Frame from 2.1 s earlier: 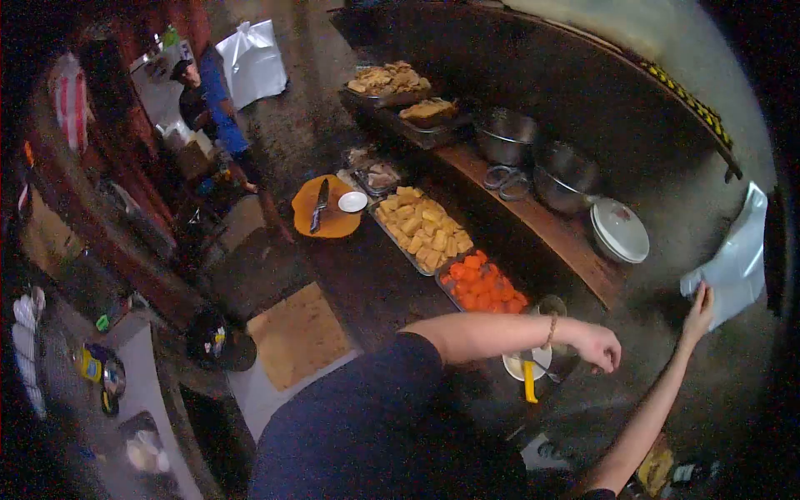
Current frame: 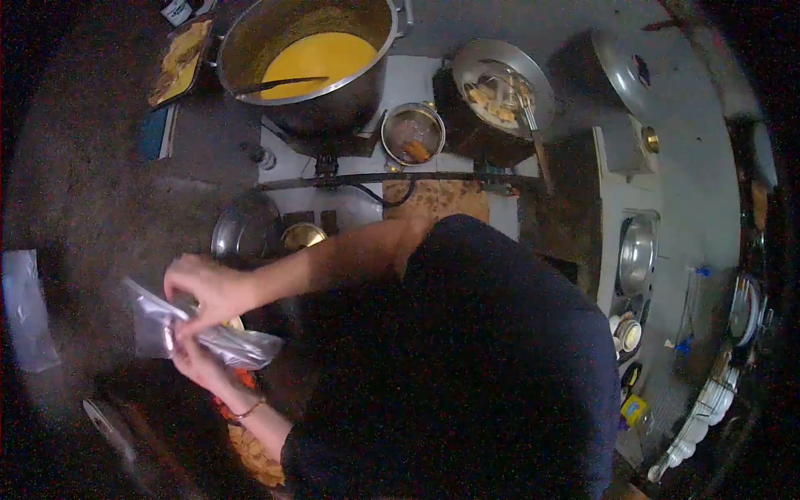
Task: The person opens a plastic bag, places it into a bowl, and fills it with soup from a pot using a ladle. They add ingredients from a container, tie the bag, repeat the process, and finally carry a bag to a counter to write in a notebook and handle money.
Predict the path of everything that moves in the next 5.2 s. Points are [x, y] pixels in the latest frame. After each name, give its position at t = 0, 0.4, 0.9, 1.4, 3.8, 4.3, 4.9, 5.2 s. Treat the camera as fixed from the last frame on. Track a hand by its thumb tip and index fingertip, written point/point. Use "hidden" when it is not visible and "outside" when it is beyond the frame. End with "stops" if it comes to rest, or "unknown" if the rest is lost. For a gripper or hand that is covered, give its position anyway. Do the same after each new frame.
clear plastic bag (soup bag): [200, 332] [199, 300] [216, 319] [237, 320] [210, 403] [186, 382] [227, 346] [222, 356]
small white floral bowl: hidden hidden hidden hidden hidden [197, 371] [238, 345] [232, 354]
left hand: [182, 323]/[169, 315] [202, 318]/[189, 309] [219, 361]/[225, 359] [229, 358]/[234, 349] [240, 416]/[207, 426] [213, 363]/[171, 380] [253, 348]/[250, 340] [249, 351]/[246, 344]
right hand: [184, 335]/[171, 292] [175, 287]/[173, 283] [194, 328]/[190, 322] [211, 323]/[207, 317] unknown

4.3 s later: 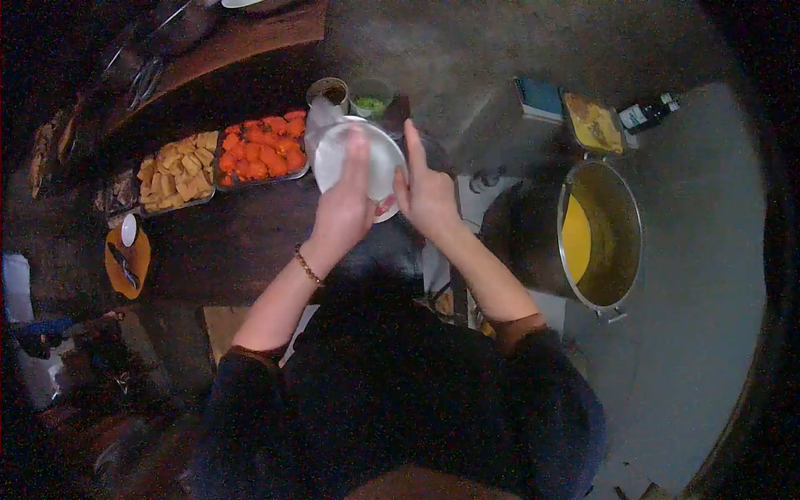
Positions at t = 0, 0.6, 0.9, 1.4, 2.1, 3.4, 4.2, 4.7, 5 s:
clear plastic bag (soup bag): [350, 150] [358, 186] [358, 187] [379, 181] [473, 187] [475, 217] [484, 185] [475, 149] [461, 147]
small white floral bowl: [361, 169] [359, 200] [359, 200] [378, 188] [480, 187] [480, 214] [489, 187] [478, 147] [465, 145]
long-handled metal ladle: [566, 204] [566, 204] [566, 204] hidden hidden [610, 274] [639, 261] [600, 234] [635, 243]
left hand: [366, 190]/[360, 135] [355, 216]/[359, 210] [353, 212]/[355, 204] [357, 188]/[364, 177] [456, 168]/[450, 175] [461, 190]/[459, 188] [484, 166]/[471, 160] [478, 135]/[460, 127] [458, 137]/[449, 139]
right hand: [402, 168]/[415, 123] [393, 210]/[393, 205] [393, 206]/[401, 188] [359, 216]/[382, 190] [548, 189]/[567, 182] [645, 245]/[633, 259] [662, 264]/[655, 266] [585, 209]/[584, 212] [640, 243]/[634, 243]

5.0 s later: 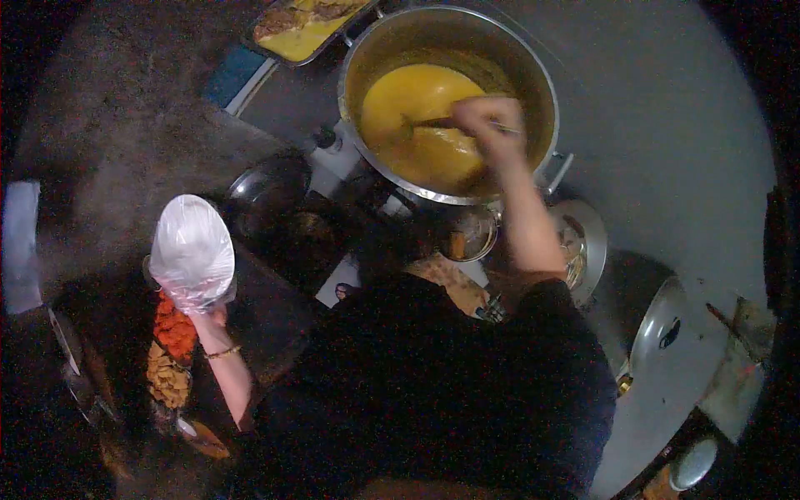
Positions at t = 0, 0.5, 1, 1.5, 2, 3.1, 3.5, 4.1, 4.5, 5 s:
clear plastic bag (soup bag): [194, 256] [233, 242] [247, 158] [294, 153] [354, 108] [297, 116] [363, 89] [290, 122] [319, 111] [356, 103]
small white floral bowl: [195, 249] [240, 234] [257, 151] [303, 141] [365, 101] [308, 107] [372, 79] [301, 110] [329, 103] [369, 93]
long-handled metal ladle: [448, 122] [417, 179] [496, 220] [526, 226] [575, 220] [555, 204] [602, 201] [490, 201] [575, 182] [582, 163]
left hand: [173, 275]/[186, 257] [195, 250]/[213, 232] [205, 164]/[231, 147] [250, 141]/[281, 136] [319, 83]/[348, 90] [269, 102]/[285, 99] [322, 72]/[338, 68] [250, 108]/[267, 101] [282, 101]/[303, 97] [312, 105]/[330, 87]
right hand: [448, 120]/[444, 124] [372, 210]/[379, 213] [505, 229]/[504, 232] [640, 304]/[610, 313] [656, 482]/[642, 465] [676, 399]/[644, 398] [655, 486]/[644, 463] [615, 225]/[592, 243] [687, 408]/[660, 402] [689, 414]/[664, 413]

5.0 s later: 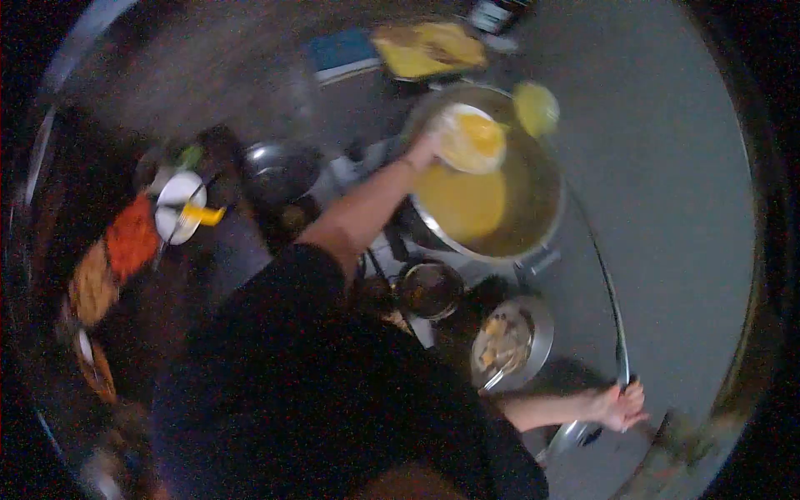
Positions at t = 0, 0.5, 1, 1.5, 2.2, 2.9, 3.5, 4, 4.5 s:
clear plastic bag (soup bag): [468, 139] [259, 215] [175, 307] [193, 306] [170, 314] [188, 313] [180, 313] [189, 313] [183, 320]
small white floral bowl: [470, 139] [256, 219] [172, 313] [189, 307] [193, 313] stops
long-handled metal ladle: [590, 231] [442, 194] hidden hidden hidden hidden hidden hidden hidden
left hand: [445, 121]/[454, 119] [214, 201]/[240, 188] [143, 289]/[159, 283] [160, 301]/[182, 306] [156, 326]/[147, 314] [197, 322]/[177, 314] [172, 324]/[169, 314] [184, 332]/[186, 327] [148, 334]/[162, 324]
right hand: [650, 409]/[629, 410] [413, 150]/[423, 153] [138, 271]/[139, 271] [171, 293]/[176, 290] [156, 301]/[152, 294] [173, 322]/[169, 328] [156, 291]/[163, 294] [152, 324]/[163, 316] [176, 320]/[185, 321]

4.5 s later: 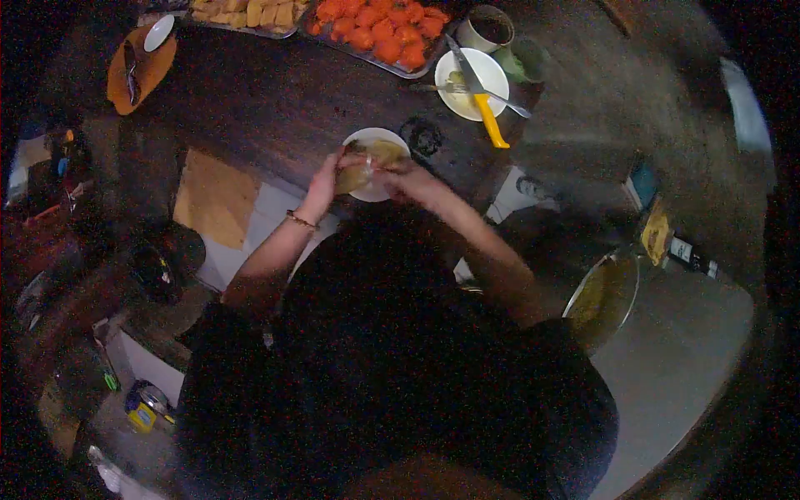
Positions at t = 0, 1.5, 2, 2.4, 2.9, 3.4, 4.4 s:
clear plastic bag (soup bag): [370, 166] [356, 175] [361, 179] [368, 168] stops
clear plastic bag (outer bag): hidden hidden hidden [711, 96] [490, 188] [441, 168] [376, 77]
left hand: [341, 146]/[363, 154] [366, 160]/[380, 176] [355, 157]/[388, 173] [493, 162]/[501, 136] [496, 138]/[491, 138] [326, 112]/[351, 105] [306, 71]/[297, 69]
right hand: [379, 168]/[384, 178] [385, 187]/[391, 174] unknown

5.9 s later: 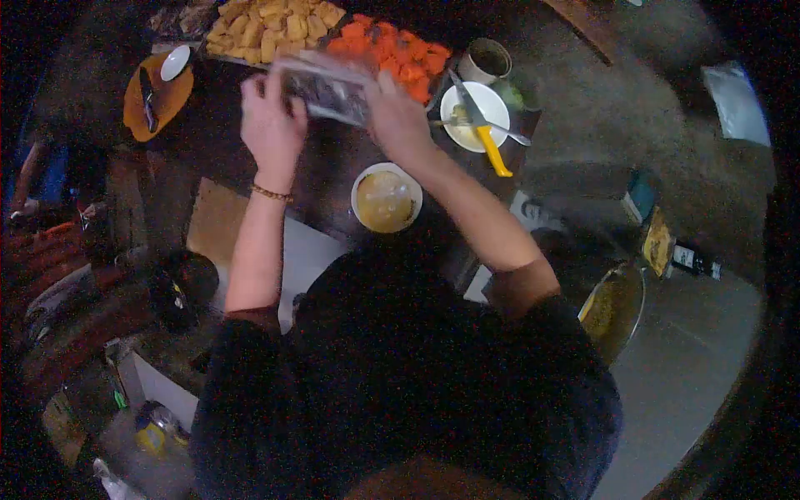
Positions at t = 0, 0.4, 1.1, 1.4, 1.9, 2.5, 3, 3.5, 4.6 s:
clear plastic bag (soup bag): [385, 199] [381, 198] [353, 189] [307, 142] [348, 128] [360, 131] stops
clear plastic bag (outer bag): [328, 91] [353, 138] [356, 131] [323, 128] [351, 117] [366, 109] [356, 111] stops
clear plastic bag (third): hidden hidden hidden hidden hidden hidden hidden [577, 168] [474, 191]
left hand: [294, 96]/[285, 63] [332, 169]/[335, 134] [341, 154]/[344, 125] [303, 169]/[303, 138] [321, 115]/[331, 79] [378, 69]/[375, 45] [557, 167]/[570, 151] [575, 143]/[572, 121] [449, 154]/[450, 145]
right hand: [377, 108]/[372, 98] [397, 197]/[390, 185] [377, 168]/[371, 155] [342, 126]/[338, 129] [413, 102]/[415, 99] unknown

